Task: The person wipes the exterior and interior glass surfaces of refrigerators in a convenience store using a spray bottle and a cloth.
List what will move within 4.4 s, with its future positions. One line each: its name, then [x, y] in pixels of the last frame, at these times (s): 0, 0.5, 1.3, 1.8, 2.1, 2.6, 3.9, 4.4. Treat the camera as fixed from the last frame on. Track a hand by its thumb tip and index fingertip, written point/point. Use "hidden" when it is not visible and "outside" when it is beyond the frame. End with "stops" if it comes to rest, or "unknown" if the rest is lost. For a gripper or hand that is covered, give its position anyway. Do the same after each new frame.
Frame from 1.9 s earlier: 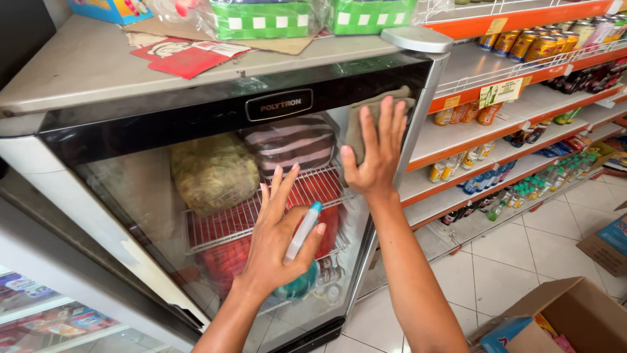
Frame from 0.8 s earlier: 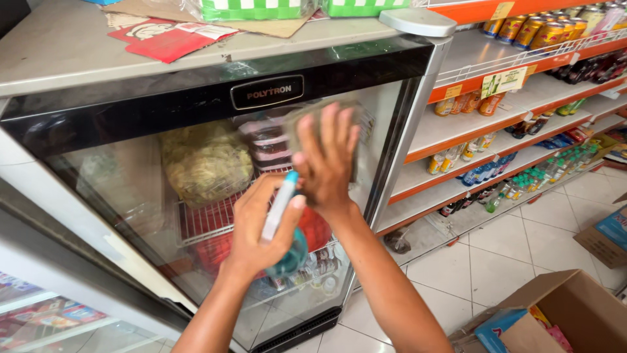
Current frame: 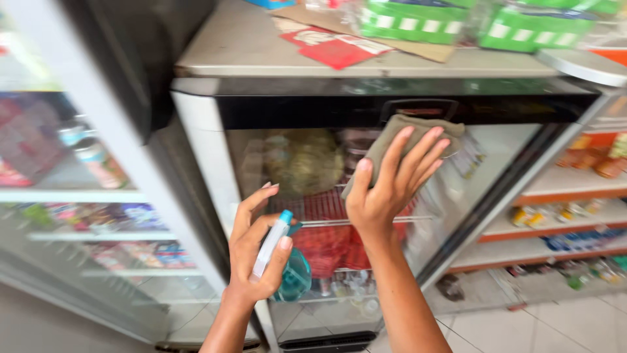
teal spray bottle: [285, 264] [241, 261] [210, 266] [193, 266] [193, 269] [242, 266] [361, 268] [249, 279]
olive-grey cleaning cloth: [404, 152] [282, 162] [262, 160] [251, 154] [245, 179] [278, 171] [426, 184] [285, 192]
left hand: [288, 236]/[291, 223] [242, 229]/[242, 214] [216, 233]/[224, 226] [200, 233]/[214, 230] [200, 237]/[211, 235] [247, 245]/[251, 229] [378, 247]/[378, 237] [246, 253]/[251, 237]
right hand: [367, 159]/[408, 126] [249, 183]/[249, 150] [231, 184]/[242, 151] [224, 170]/[230, 136] [220, 189]/[224, 163] [252, 199]/[261, 164] [397, 213]/[420, 171] [245, 229]/[264, 182]

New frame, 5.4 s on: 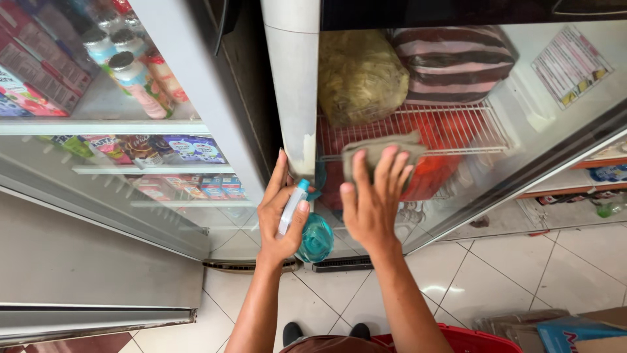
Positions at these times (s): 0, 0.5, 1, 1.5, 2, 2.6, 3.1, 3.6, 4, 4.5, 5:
teal spray bottle: [310, 227] [322, 229] [375, 240] [427, 260] [452, 261] [471, 264] [428, 256] [310, 241] [294, 241] [291, 246] [307, 244]
olive-grey cleaning cloth: [382, 162] [366, 153] [451, 161] [545, 182] [592, 163] outside [558, 120] [350, 145] [373, 150] [337, 165] [378, 161]
left hand: [305, 199]/[310, 187] [320, 213]/[321, 195] [379, 224]/[378, 205] [436, 242]/[435, 226] [462, 243]/[464, 225] [490, 246]/[488, 225] [430, 240]/[431, 215] [303, 216]/[306, 197] [295, 207]/[295, 193] [295, 214]/[295, 200] [314, 211]/[318, 201]
right hand: [343, 184]/[356, 149] [336, 180]/[344, 143] [408, 191]/[436, 146] [524, 177]/[569, 157] [544, 164]/[590, 141] [605, 131]/outside [484, 137]/[544, 94] [315, 172]/[313, 143] [346, 171]/[350, 142] [308, 184]/[303, 163] [336, 178]/[347, 149]

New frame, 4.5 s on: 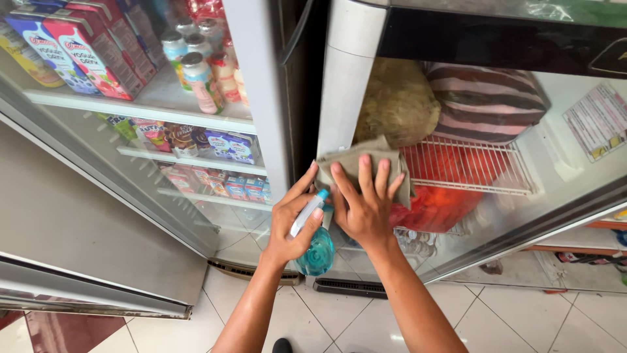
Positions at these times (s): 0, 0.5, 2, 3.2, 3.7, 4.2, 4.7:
teal spray bottle: [313, 241] [329, 242] [388, 262] [464, 292] [500, 299] [478, 292] [369, 259]
olive-grey cleaning cloth: [365, 172] [406, 173] [540, 194] outside [625, 215] [564, 221] [396, 195]
left hand: [322, 212]/[323, 199] [341, 211]/[344, 202] [397, 246]/[395, 230] [477, 276]/[479, 260] [519, 284]/[517, 268] [488, 278]/[488, 260] [366, 242]/[366, 226]
right hand: [335, 187]/[334, 166] [363, 184]/[377, 158] [496, 194]/[543, 176] [562, 207]/[619, 187] [567, 223]/[615, 200] [511, 224]/[563, 207] [362, 210]/[370, 184]

